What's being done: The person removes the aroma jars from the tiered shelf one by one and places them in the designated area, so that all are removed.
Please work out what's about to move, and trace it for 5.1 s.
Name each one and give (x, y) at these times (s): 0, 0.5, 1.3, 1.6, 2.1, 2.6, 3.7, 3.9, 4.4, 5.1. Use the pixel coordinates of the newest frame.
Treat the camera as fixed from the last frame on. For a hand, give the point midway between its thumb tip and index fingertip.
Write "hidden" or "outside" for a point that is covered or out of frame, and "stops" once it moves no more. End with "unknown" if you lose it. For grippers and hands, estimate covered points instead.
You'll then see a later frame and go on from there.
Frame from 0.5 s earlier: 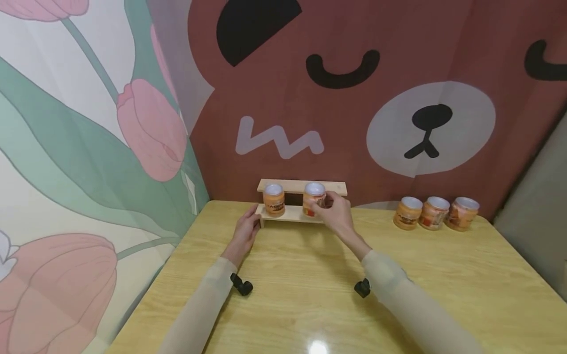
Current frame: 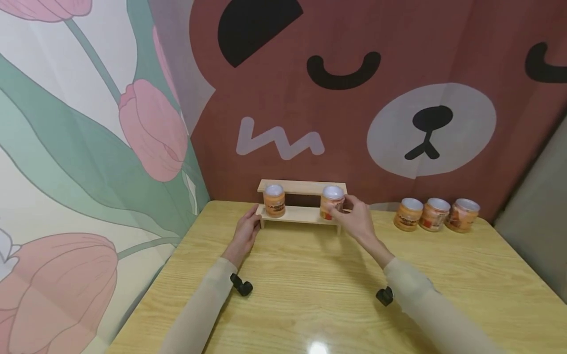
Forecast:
orange aroma jar with white lid: (332, 203) (355, 207) (377, 214) stops
right hand: (336, 203) (360, 207) (382, 215) (384, 217) (385, 219) (386, 217) (368, 197) (352, 195) (314, 200) (284, 203)

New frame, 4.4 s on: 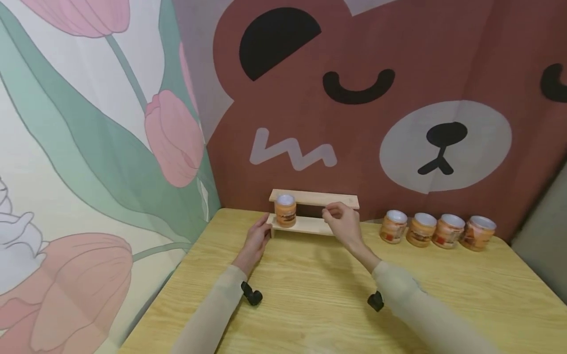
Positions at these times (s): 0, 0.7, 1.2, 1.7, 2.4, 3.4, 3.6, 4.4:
orange aroma jar with white lid: (285, 210) (285, 210) (285, 209) (285, 208) (293, 210) (322, 216) (332, 219) (374, 225)
right hand: (326, 210) (296, 212) (288, 213) (287, 212) (295, 217) (325, 223) (334, 225) (374, 231)

